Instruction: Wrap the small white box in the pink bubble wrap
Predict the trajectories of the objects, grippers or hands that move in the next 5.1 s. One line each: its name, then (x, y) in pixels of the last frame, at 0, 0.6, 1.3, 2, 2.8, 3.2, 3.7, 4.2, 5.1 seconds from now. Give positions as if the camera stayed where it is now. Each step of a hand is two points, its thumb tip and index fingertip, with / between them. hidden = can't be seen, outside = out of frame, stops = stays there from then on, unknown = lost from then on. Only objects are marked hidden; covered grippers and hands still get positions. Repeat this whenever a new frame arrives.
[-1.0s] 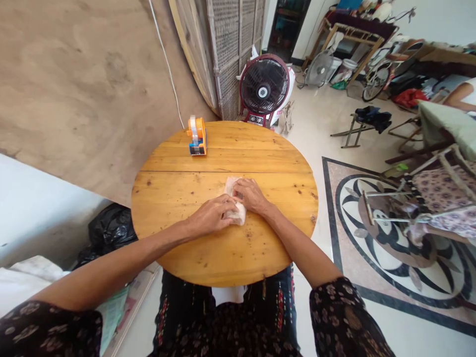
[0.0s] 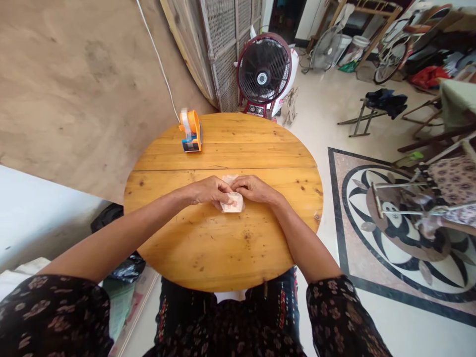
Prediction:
small white box: (232, 203) (232, 199) (229, 192) (226, 207) stops
pink bubble wrap: (231, 196) (232, 193) (229, 189) (227, 205) (225, 203) (227, 203) (227, 203) (226, 202) (225, 206)
left hand: (233, 204)/(235, 202) (233, 199)/(234, 199) (228, 187)/(229, 185) (222, 203)/(223, 205) (220, 200)/(220, 202) (220, 201)/(220, 203) (219, 202)/(220, 204) (219, 202)/(220, 203) (221, 202)/(217, 205)
right hand: (238, 190)/(231, 197) (244, 198)/(230, 191) unknown

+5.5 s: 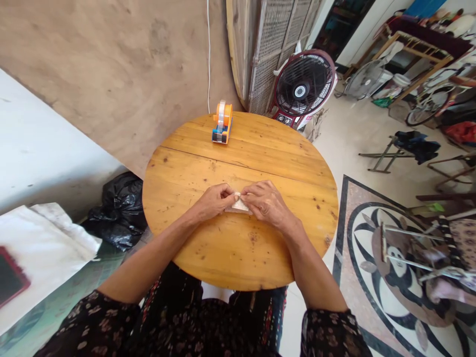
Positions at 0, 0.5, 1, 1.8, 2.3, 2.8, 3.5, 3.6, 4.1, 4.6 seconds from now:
small white box: (239, 203) (241, 201) (242, 202) (242, 195) stops
pink bubble wrap: (239, 203) (243, 202) (242, 203) (242, 195) stops
left hand: (239, 197)/(234, 199) (241, 197)/(236, 197) (237, 219)/(241, 181) (239, 204)/(242, 179) (239, 204)/(244, 184) (240, 210)/(242, 181) (240, 205)/(241, 179) (240, 205)/(243, 180) (239, 203)/(248, 188) (239, 204)/(241, 178)
right hand: (246, 200)/(241, 204) (262, 197)/(259, 197) (247, 224)/(246, 183) (242, 209)/(244, 179) (243, 209)/(242, 191) (249, 211)/(250, 177) (243, 207)/(243, 178) stops

